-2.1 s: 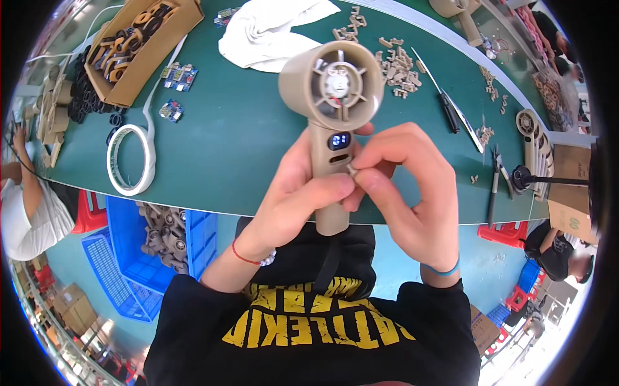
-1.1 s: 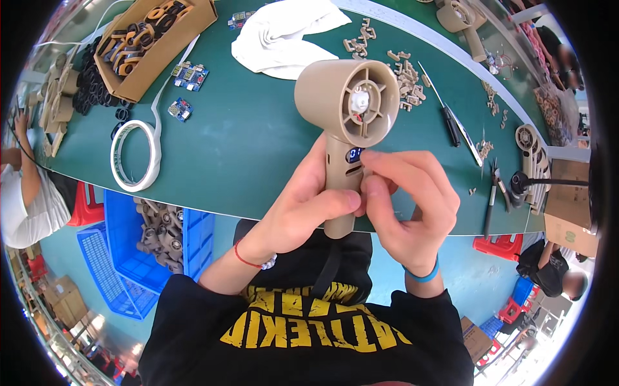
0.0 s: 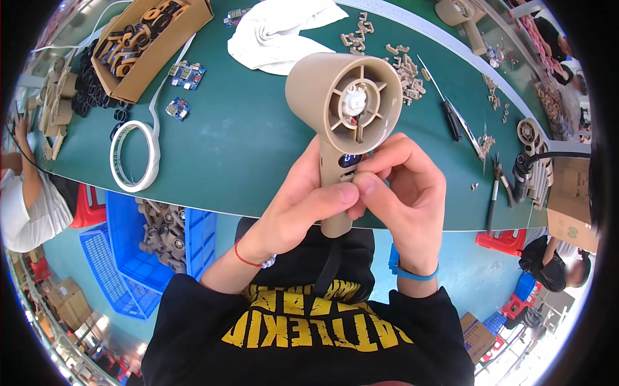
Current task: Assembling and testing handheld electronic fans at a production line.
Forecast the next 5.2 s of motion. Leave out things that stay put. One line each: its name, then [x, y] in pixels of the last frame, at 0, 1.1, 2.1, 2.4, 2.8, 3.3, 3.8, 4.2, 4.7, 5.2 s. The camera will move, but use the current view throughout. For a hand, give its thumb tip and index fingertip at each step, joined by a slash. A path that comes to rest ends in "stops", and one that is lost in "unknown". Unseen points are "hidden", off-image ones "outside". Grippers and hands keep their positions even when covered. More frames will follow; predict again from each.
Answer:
beige handheld fan: [342, 133] [349, 144] [343, 143] [340, 142] [340, 141] [299, 201] [299, 169] [318, 188] [354, 283] [345, 261]
black electric screwdriver: [523, 172] [523, 172] [523, 172] [523, 172] [523, 172] [523, 172] [523, 172] [523, 172] [523, 172] [561, 172]
left hand: [352, 189]/[366, 135] [358, 202]/[371, 151] [354, 194]/[367, 153] [358, 185]/[363, 157] [358, 187]/[364, 157] [379, 257]/[358, 129] [352, 196]/[357, 151] [357, 245]/[372, 164] [360, 313]/[368, 307] [365, 278]/[352, 282]
right hand: [357, 183]/[365, 167] [362, 189]/[360, 161] [375, 190]/[354, 150] [369, 197]/[351, 150] [369, 196]/[352, 147] [380, 237]/[375, 189] [351, 232]/[372, 192] [407, 230]/[393, 195] [499, 230]/[510, 207] [545, 171]/[552, 159]

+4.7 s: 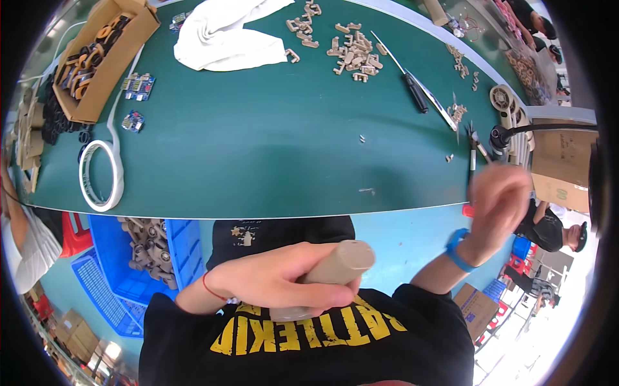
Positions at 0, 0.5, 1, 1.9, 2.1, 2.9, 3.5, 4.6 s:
beige handheld fan: [329, 275] [314, 253] [320, 258] [321, 225] [314, 220] [337, 264] [329, 274] [267, 258]
black electric screwdriver: [499, 139] [541, 132] [481, 154] [486, 177] [485, 202] [481, 242] [494, 262] [467, 282]
tiny silver screw: [363, 139] [363, 139] [363, 139] [362, 184] [363, 196] [366, 246] [376, 262] hidden
left hand: [339, 305]/[348, 297] [338, 269]/[326, 274] [347, 267]/[361, 251] [358, 229]/[355, 177] [355, 221]/[363, 203] [362, 252]/[362, 240] [360, 283]/[348, 259] [357, 280]/[340, 272]
right hand: [479, 199]/[488, 174] [522, 133]/[528, 120] [493, 148]/[512, 128] [545, 190]/[556, 164] [550, 228]/[560, 199] [547, 282]/[543, 265] [551, 298]/[549, 286] [546, 303]/[548, 290]

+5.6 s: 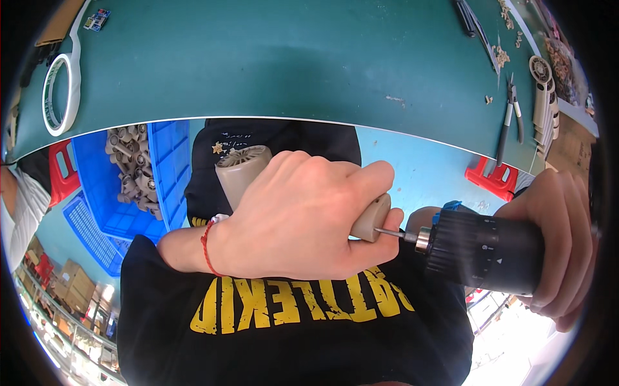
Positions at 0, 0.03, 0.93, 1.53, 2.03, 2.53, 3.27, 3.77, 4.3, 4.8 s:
beige handheld fan: [250, 177] [250, 176] [325, 195] [347, 204] [355, 189] [346, 129] [326, 151] [218, 155] [196, 178] [188, 181]
black electric screwdriver: [503, 255] [503, 255] [556, 182] [552, 198] [548, 199] [545, 192] [538, 176] [544, 257] [539, 214] [549, 209]
left hand: [381, 222]/[355, 204] [382, 222]/[356, 204] [352, 197]/[340, 191] [385, 203]/[400, 178] [411, 180]/[439, 164] [418, 172]/[420, 145] [366, 169]/[351, 146] [354, 174]/[336, 145] [371, 217]/[330, 154] [332, 206]/[301, 194]

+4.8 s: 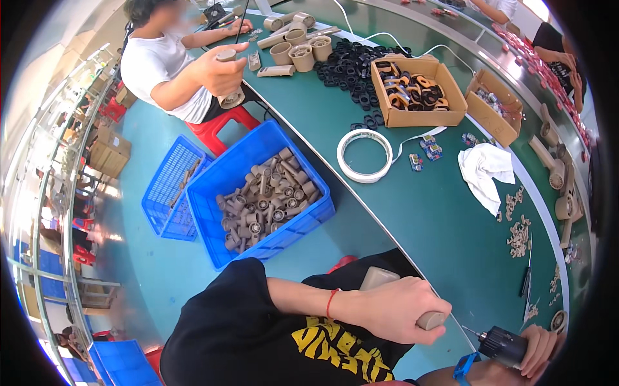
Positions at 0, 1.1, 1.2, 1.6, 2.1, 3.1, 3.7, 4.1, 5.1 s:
beige handheld fan: [383, 283] [418, 314] [419, 316] [380, 278] [374, 284] [366, 289] [387, 314] [465, 278] [493, 255]
black electric screwdriver: [513, 349] [488, 357] [485, 362] [491, 355] [506, 347] hidden hidden hidden hidden
left hand: [437, 332]/[425, 324] [429, 319]/[426, 315] [429, 322]/[426, 317] [431, 324]/[424, 318] [438, 327]/[430, 319] [426, 335]/[407, 324] [470, 280]/[458, 289] [451, 201]/[480, 233] [355, 280]/[356, 278]

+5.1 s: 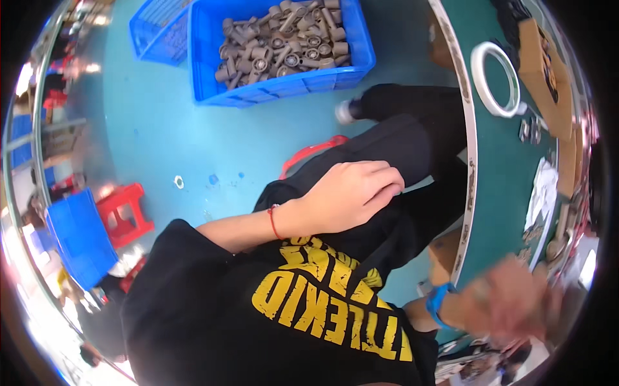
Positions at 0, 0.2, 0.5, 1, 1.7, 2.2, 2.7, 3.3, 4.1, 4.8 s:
beige handheld fan: [546, 314] [540, 300] [390, 102] [365, 151] [365, 195] [382, 209] [390, 213] [333, 201] [342, 195] [349, 190]
left hand: [401, 196]/[402, 193] [405, 194]/[405, 187] [368, 181]/[366, 177] [352, 209]/[353, 206] [356, 219]/[349, 212] [359, 222]/[351, 216] [388, 229]/[382, 222] [348, 212]/[346, 211] [348, 190]/[341, 191] [353, 199]/[346, 199]
right hand: outside/[541, 350] [537, 307]/[560, 244] [389, 100]/[374, 104] [374, 156]/[361, 154] [372, 195]/[359, 200] [388, 213]/[374, 214] [379, 222]/[375, 216] [458, 231]/[458, 229] [432, 234]/[437, 230] [410, 254]/[410, 256]

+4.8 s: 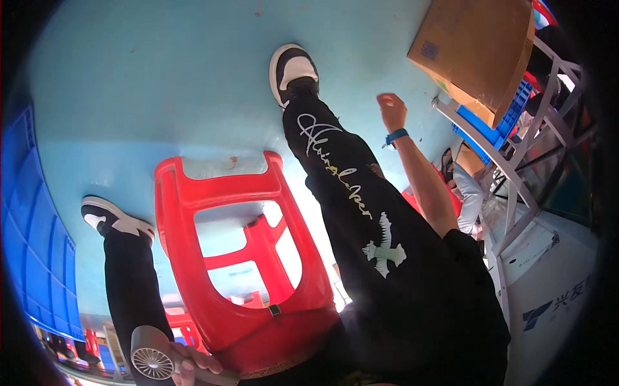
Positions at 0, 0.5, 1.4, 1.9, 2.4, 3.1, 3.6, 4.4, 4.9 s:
beige handheld fan: [169, 360] [171, 354] [172, 354] [173, 362] [175, 361] [175, 360] [174, 360] [171, 339] [169, 335]
small beige plastic piece: hidden hidden hidden [345, 59] [338, 81] [322, 129] hidden hidden hidden
left hand: [186, 362]/[186, 351] [189, 357]/[187, 347] [193, 357]/[189, 349] [195, 365]/[188, 354] [197, 362]/[190, 350] [199, 362]/[190, 351] [195, 360]/[189, 352] [187, 342]/[186, 335] [185, 337]/[185, 329]
right hand: [378, 95]/[382, 96] [346, 61]/[349, 61] [348, 63]/[349, 67] [351, 57]/[344, 61] [365, 93]/[346, 78] [313, 132]/[339, 103] [337, 62]/[321, 36] [389, 85]/[391, 83] [393, 79]/[395, 79]

